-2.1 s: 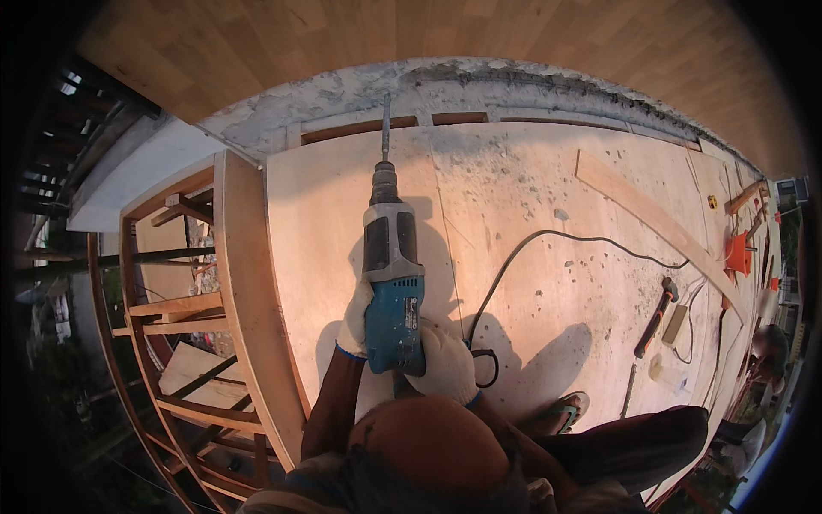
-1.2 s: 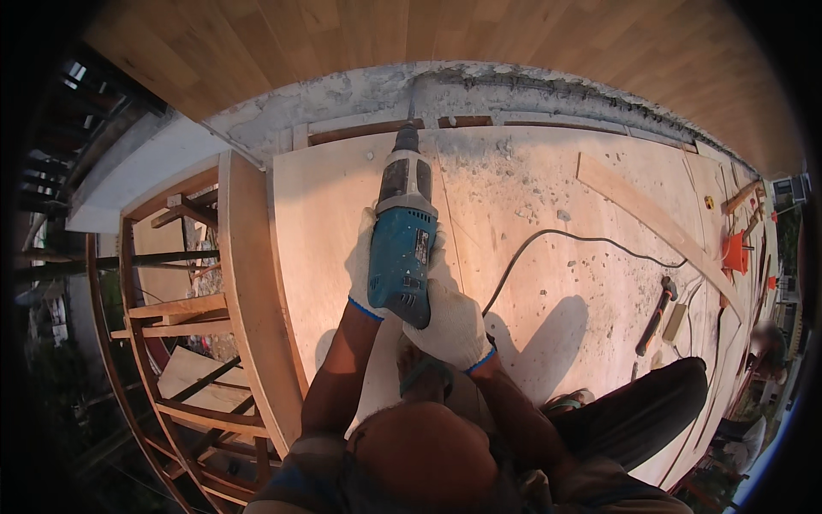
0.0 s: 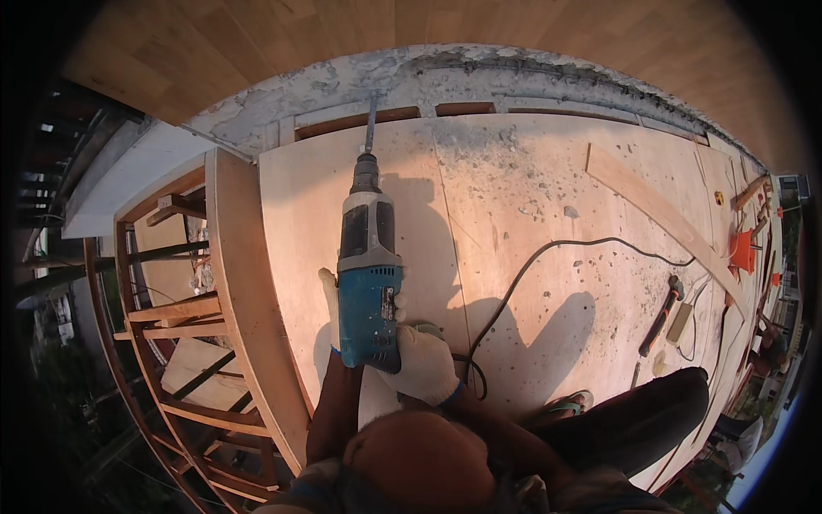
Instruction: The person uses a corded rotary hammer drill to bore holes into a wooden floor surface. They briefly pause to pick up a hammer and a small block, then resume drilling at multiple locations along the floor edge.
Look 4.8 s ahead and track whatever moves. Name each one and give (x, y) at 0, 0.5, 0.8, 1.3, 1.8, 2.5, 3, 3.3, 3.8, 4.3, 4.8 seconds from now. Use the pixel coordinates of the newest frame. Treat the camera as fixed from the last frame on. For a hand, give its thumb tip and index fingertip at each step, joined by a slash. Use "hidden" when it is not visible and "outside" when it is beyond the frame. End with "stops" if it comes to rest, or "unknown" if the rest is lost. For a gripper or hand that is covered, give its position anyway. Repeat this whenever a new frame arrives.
blue corded rotary hammer drill: (369, 263) (373, 285) (377, 281) (401, 249) (397, 269) (391, 262) (396, 244) (381, 274) (385, 263) (359, 251) (405, 245)
left hand: (313, 270)/(392, 263) (314, 287)/(393, 283) (313, 284)/(392, 279) (332, 250)/(414, 240) (339, 276)/(421, 267) (333, 259)/(413, 250) (343, 237)/(415, 238) (337, 277)/(408, 273) (315, 324)/(348, 290) (273, 314)/(309, 278) (393, 295)/(402, 280)
right hand: (379, 356)/(394, 339) (379, 375)/(393, 345) (376, 372)/(394, 336) (399, 359)/(415, 327) (410, 372)/(428, 341) (395, 365)/(413, 337) (394, 341)/(412, 315) (391, 367)/(407, 342) (397, 356)/(413, 335) (367, 346)/(380, 328) (422, 333)/(429, 310)

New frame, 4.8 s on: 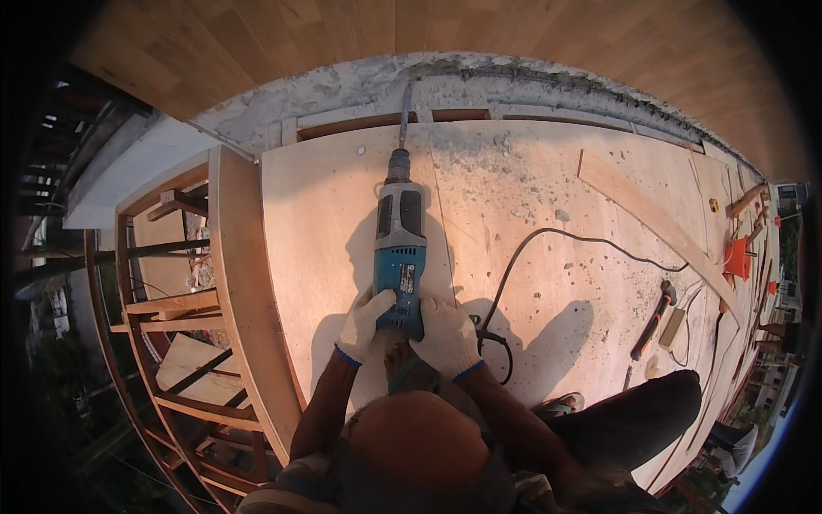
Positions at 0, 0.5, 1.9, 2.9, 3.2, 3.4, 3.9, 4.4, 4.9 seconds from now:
blue corded rotary hammer drill: (401, 244) (408, 268) (450, 249) (385, 224) (359, 220) (338, 212) (330, 214) (445, 231) (546, 148)
left hand: (388, 292)/(396, 278) (411, 321)/(412, 298) (407, 236)/(474, 243) (328, 216)/(407, 214) (310, 212)/(385, 209) (299, 199)/(369, 204) (293, 198)/(367, 211) (399, 231)/(465, 234) (483, 132)/(540, 128)
right hand: (415, 330)/(423, 308) (428, 345)/(439, 324) (460, 355)/(471, 321) (377, 355)/(396, 324) (345, 346)/(365, 317) (316, 334)/(335, 311) (311, 319)/(331, 293) (455, 346)/(463, 316) (601, 245)/(578, 222)

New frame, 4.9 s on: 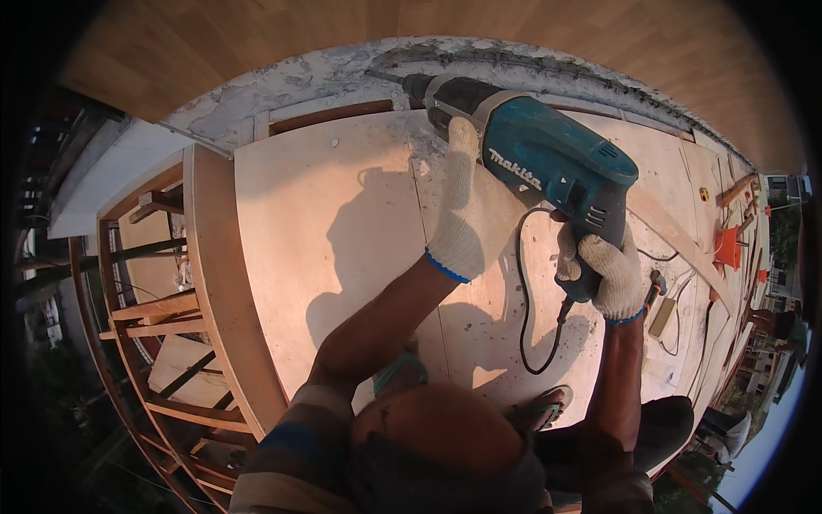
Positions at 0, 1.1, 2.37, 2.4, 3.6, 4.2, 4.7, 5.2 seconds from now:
blue corded rotary hammer drill: (520, 135) (392, 160) (533, 92) (526, 99) (366, 256) (308, 230) (219, 188) (209, 175)
left hand: (449, 120)/(515, 114) (368, 173)/(403, 160) (421, 103)/(500, 97) (414, 108)/(492, 97) (316, 203)/(401, 209) (292, 181)/(352, 178) (246, 156)/(313, 156) (239, 131)/(304, 132)
right hand: (582, 240)/(557, 214) (437, 282)/(451, 216) (597, 172)/(588, 178) (584, 181)/(580, 184) (380, 398)/(390, 335) (310, 413)/(325, 347) (223, 420)/(245, 343) (166, 389)/(201, 317)

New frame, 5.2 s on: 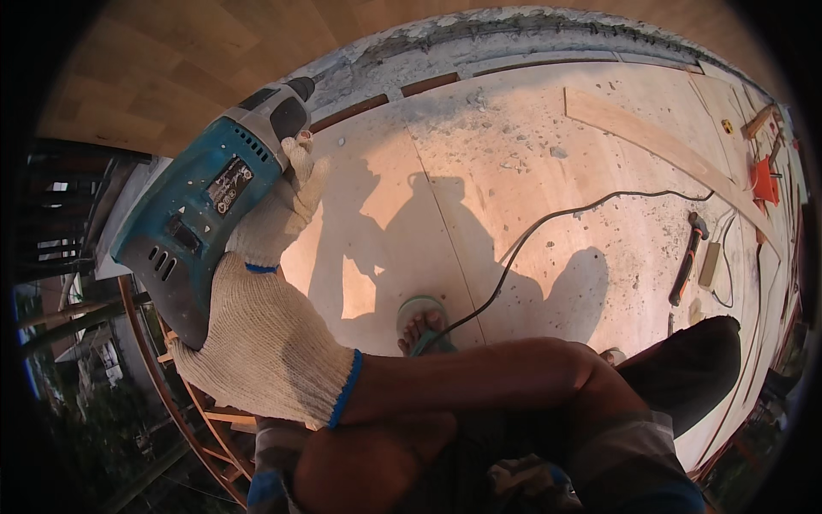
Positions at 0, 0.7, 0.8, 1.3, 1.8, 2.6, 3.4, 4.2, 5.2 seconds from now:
blue corded rotary hammer drill: (221, 173) (212, 165) (212, 168) (331, 185) (371, 241) (397, 261) (390, 266) (397, 262) (422, 297)
grey concrete chunk: hidden hidden (346, 108) (346, 108) (346, 108) (351, 120) (344, 108) (340, 108) (339, 148)
left hand: (245, 141)/(297, 129) (226, 135)/(277, 122) (225, 139)/(275, 122) (315, 172)/(353, 167) (330, 232)/(382, 210) (351, 254)/(409, 245) (344, 262)/(396, 252) (345, 242)/(394, 232) (378, 285)/(424, 272)
right hand: (189, 341)/(225, 286) (173, 333)/(218, 278) (177, 332)/(220, 276) (334, 319)/(352, 275) (413, 351)/(416, 305) (418, 380)/(429, 336) (420, 385)/(427, 337) (430, 375)/(423, 328) (467, 389)/(464, 347)

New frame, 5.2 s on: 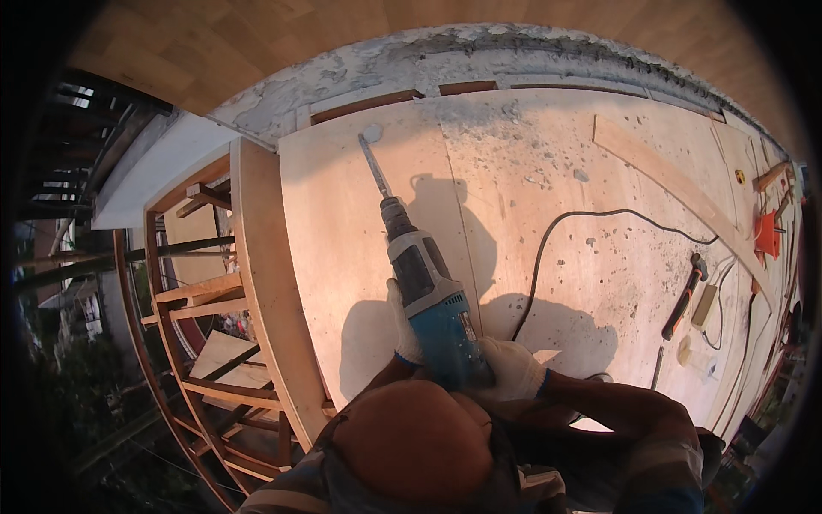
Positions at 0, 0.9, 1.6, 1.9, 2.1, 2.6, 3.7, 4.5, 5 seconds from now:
blue corded rotary hammer drill: (432, 296) (401, 240) (363, 239) (329, 226) (317, 223) (306, 218) (298, 196) (412, 232) (421, 230)
grey concrete chunk: (372, 132) (487, 92) stops
left hand: (387, 278)/(437, 271) (356, 236)/(412, 219) (307, 283)/(334, 265) (266, 263)/(295, 250) (258, 253)/(288, 247) (247, 242)/(277, 241) (241, 210)/(267, 212) (407, 271)/(410, 264) (414, 243)/(423, 248)
right hand: (465, 393)/(466, 351) (420, 337)/(430, 299) (377, 332)/(388, 312) (327, 324)/(338, 298) (311, 314)/(327, 290) (285, 307)/(303, 288) (265, 277)/(285, 261) (431, 320)/(445, 282) (438, 314)/(449, 275)

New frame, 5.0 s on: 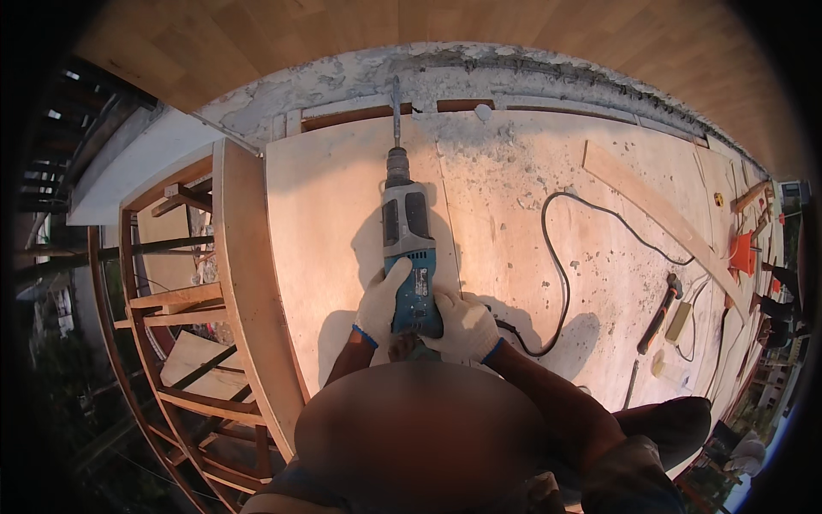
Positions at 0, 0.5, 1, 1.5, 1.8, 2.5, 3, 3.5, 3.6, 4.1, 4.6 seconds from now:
blue corded rotary hammer drill: (408, 249) (415, 245) (378, 243) (354, 229) (327, 197) (407, 249) (391, 257) (355, 255) (351, 255) (329, 235) (291, 213)
left hand: (403, 263)/(409, 267) (405, 266)/(415, 263) (283, 309)/(309, 274) (240, 299)/(270, 257) (186, 245)/(230, 211) (388, 264)/(412, 265) (365, 271)/(402, 272) (269, 316)/(299, 278) (266, 313)/(296, 277) (237, 288)/(273, 259) (195, 241)/(232, 222)
right hand: (425, 333)/(435, 295) (437, 329)/(449, 300) (385, 337)/(402, 318) (343, 332)/(354, 298) (291, 315)/(312, 284) (419, 339)/(433, 305) (410, 339)/(424, 312) (359, 344)/(377, 324) (353, 342)/(371, 320) (322, 329)/(338, 308) (260, 302)/(283, 281)

